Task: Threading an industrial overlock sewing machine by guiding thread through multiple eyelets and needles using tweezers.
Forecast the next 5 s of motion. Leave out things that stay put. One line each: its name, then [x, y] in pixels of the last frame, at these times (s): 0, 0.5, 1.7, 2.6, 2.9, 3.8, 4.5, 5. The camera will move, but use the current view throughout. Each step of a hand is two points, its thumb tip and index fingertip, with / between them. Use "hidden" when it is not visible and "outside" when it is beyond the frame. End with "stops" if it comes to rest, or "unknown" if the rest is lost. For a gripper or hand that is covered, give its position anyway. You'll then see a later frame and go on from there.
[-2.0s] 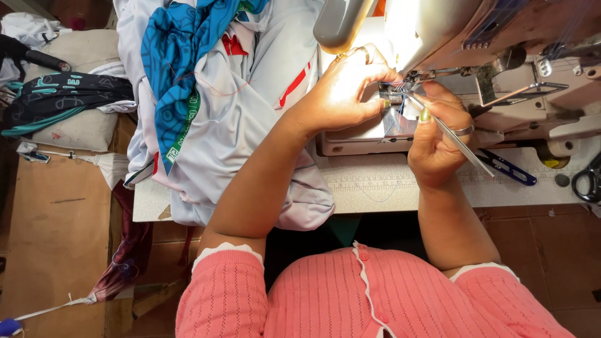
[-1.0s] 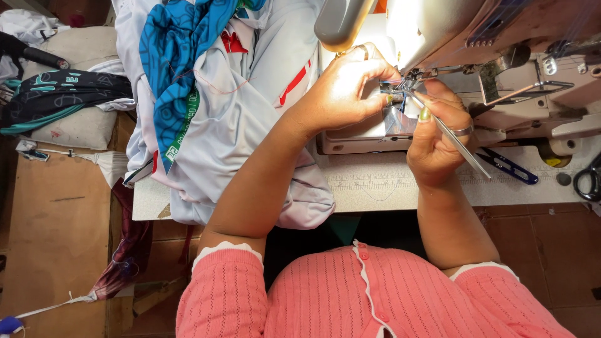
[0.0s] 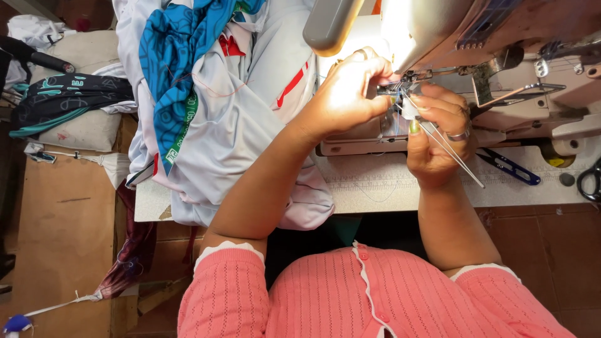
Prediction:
long metal tweezers: [445, 146] [447, 125] [494, 182] [480, 183] [480, 184] [471, 190] [474, 198] [465, 138]
thin blue sewing thread: [398, 84] [397, 84] [397, 80] [391, 82] [336, 86] [310, 89] [389, 86] [396, 96]
left hand: [386, 100]/[387, 85] [387, 82]/[399, 78] [379, 84]/[403, 73] [372, 84]/[368, 84] [272, 111]/[276, 104] [247, 115]/[233, 98] [379, 95]/[381, 86] [377, 100]/[379, 103]
right hand: [419, 123]/[423, 113] [422, 110]/[423, 101] [465, 176]/[465, 165] [456, 174]/[455, 166] [454, 176]/[452, 170] [445, 182]/[444, 178] [453, 186]/[449, 177] [445, 121]/[442, 110]

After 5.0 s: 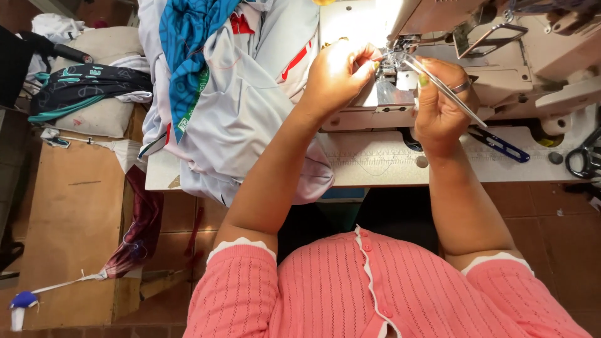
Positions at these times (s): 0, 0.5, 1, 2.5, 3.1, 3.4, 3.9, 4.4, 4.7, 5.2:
long metal tweezers: [445, 90] [441, 88] [427, 97] [458, 96] [463, 98] [471, 115] [456, 121] [431, 102] [429, 103] [447, 111]
thin blue sewing thread: [386, 58] [384, 57] [384, 60] [394, 69] [387, 70] [382, 89] [378, 69] [382, 66] [379, 68] [363, 62]
left hand: [369, 66]/[372, 69] [363, 68]/[373, 67] [364, 66]/[374, 64] [383, 71]/[385, 63] [378, 75]/[373, 73] [370, 102]/[372, 95] [369, 69]/[367, 65] [366, 71]/[362, 72] [362, 70]/[359, 73] [343, 66]/[336, 62]
right hand: [427, 76]/[425, 65] [423, 74]/[418, 66] [416, 84]/[407, 78] [437, 80]/[431, 75] [442, 83]/[438, 75] [446, 101]/[444, 94] [434, 105]/[436, 96] [415, 83]/[414, 79] [413, 85]/[411, 81] [423, 95]/[419, 89]

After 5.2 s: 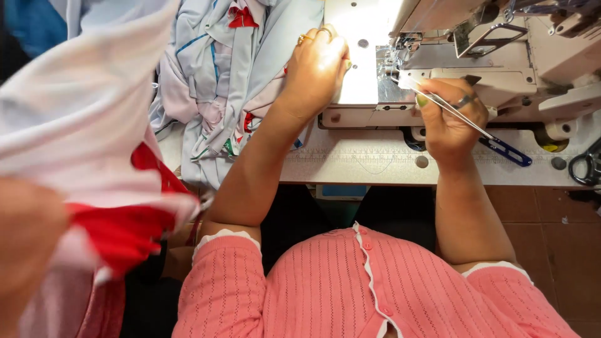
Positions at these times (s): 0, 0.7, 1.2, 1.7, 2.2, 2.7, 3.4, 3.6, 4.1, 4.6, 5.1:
long metal tweezers: [450, 110] [483, 137] [416, 85] [405, 84] [478, 149] [559, 218] [519, 162] [516, 173] [480, 177] [487, 160] [517, 143]
blue thread snips: [502, 149] [502, 149] [502, 149] [502, 149] [502, 149] [502, 149] [499, 139] [508, 153] [453, 170] [477, 160] [500, 147]
thin blue sewing thread: [368, 58] [368, 53] [396, 68] [395, 70] [404, 85] [451, 150] [449, 146] [450, 150] [428, 146] [420, 144] [397, 119]
left hand: [349, 61]/[342, 57] [335, 61]/[342, 42] [391, 72]/[382, 79] [391, 73]/[381, 76] [362, 63]/[361, 66] [410, 118]/[434, 113] [417, 151]/[409, 153] [414, 143]/[410, 143] [429, 140]/[424, 143] [419, 143]/[419, 142] [415, 142]/[413, 143]
right hand: [426, 93]/[423, 86] [465, 123]/[461, 113] [406, 57]/[404, 51] [406, 54]/[401, 54] [443, 124]/[443, 126] [523, 209]/[525, 201] [503, 155]/[497, 136] [505, 159]/[502, 151] [438, 178]/[448, 158] [462, 161]/[469, 141] [510, 147]/[504, 127]

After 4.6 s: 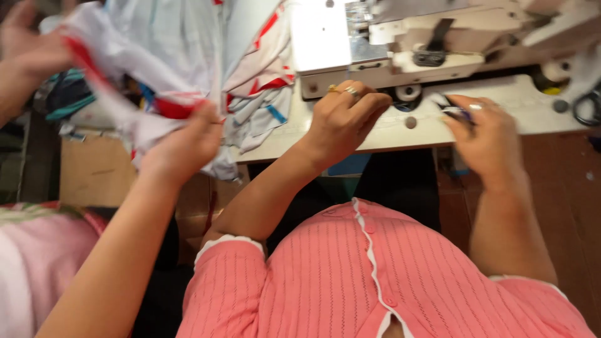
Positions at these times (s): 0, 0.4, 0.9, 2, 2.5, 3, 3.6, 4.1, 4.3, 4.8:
long metal tweezers: [472, 113] [510, 92] [535, 88] [420, 117] [403, 111] [389, 111] [423, 44] [395, 44] stops
blue thread snips: [460, 114] [491, 98] [494, 104] stops
thin blue sewing thread: [388, 100] [367, 79] [373, 82] [368, 78] [361, 72] [346, 75] [353, 24] [352, 7] stops
left hand: [386, 99]/[386, 99] [388, 101]/[386, 102] [389, 103]/[389, 106] [360, 99]/[365, 81] [353, 95]/[359, 77] [338, 82]/[357, 79] [316, 35]/[318, 11] [343, 24]/[358, 7] stops
right hand: [446, 117]/[452, 95] [503, 98]/[495, 77] [505, 92]/[534, 108] [388, 106]/[400, 104] [374, 100]/[382, 99] [360, 100]/[368, 98] [393, 34]/[392, 27] [374, 26]/[378, 24] stops

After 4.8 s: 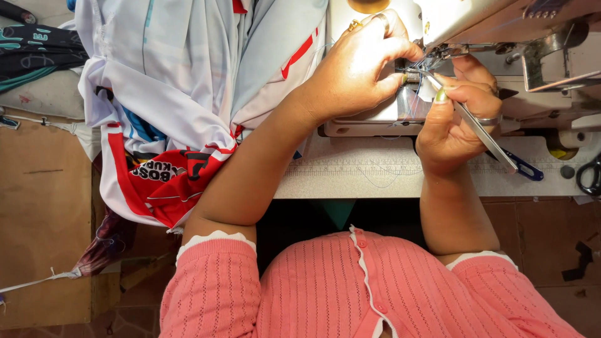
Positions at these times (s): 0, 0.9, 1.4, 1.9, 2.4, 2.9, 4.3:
long metal tweezers: [470, 119] [468, 121] [464, 122] [463, 121] [470, 124] [457, 140] [472, 118]
thin blue sewing thread: [420, 69] [421, 70] [420, 70] [420, 69] [422, 70] [411, 79] [421, 71]
left hand: [399, 76]/[418, 61] [393, 73]/[417, 57] [394, 69]/[412, 60] [398, 68]/[412, 57] [392, 67]/[412, 54] [407, 73]/[390, 88] [390, 70]/[413, 57]
right hand: [447, 93]/[454, 92] [447, 97]/[451, 95] [440, 100]/[446, 95] [440, 98]/[445, 95] [447, 98]/[452, 96] [436, 118]/[444, 116] [448, 92]/[450, 91]

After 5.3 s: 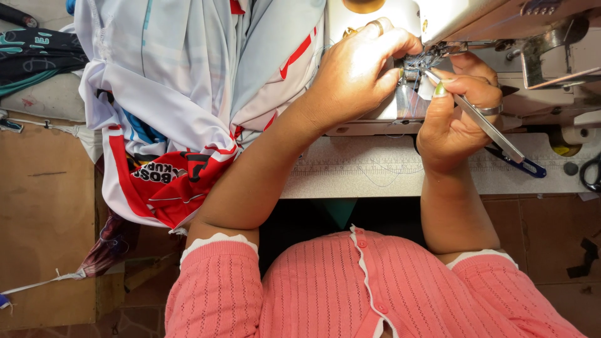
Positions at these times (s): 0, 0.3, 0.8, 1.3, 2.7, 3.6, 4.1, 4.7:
long metal tweezers: [474, 114] [475, 114] [470, 131] [464, 134] [475, 119] [468, 115] [482, 130] [503, 184]
thin blue sewing thread: [422, 68] [421, 67] [418, 71] [411, 77] [427, 66] [421, 61] [406, 60] [326, 59]
left hand: [388, 70]/[414, 52] [389, 66]/[413, 50] [415, 66]/[396, 81] [407, 66]/[401, 87] [396, 74]/[419, 54] [418, 56]/[413, 54] [381, 59]/[387, 49] [221, 39]/[216, 42]
right hand: [448, 89]/[450, 86] [450, 87]/[452, 87] [449, 105]/[452, 107] [445, 111]/[449, 112] [451, 91]/[453, 91] [447, 95]/[447, 89] [455, 107]/[466, 104] [477, 169]/[485, 164]

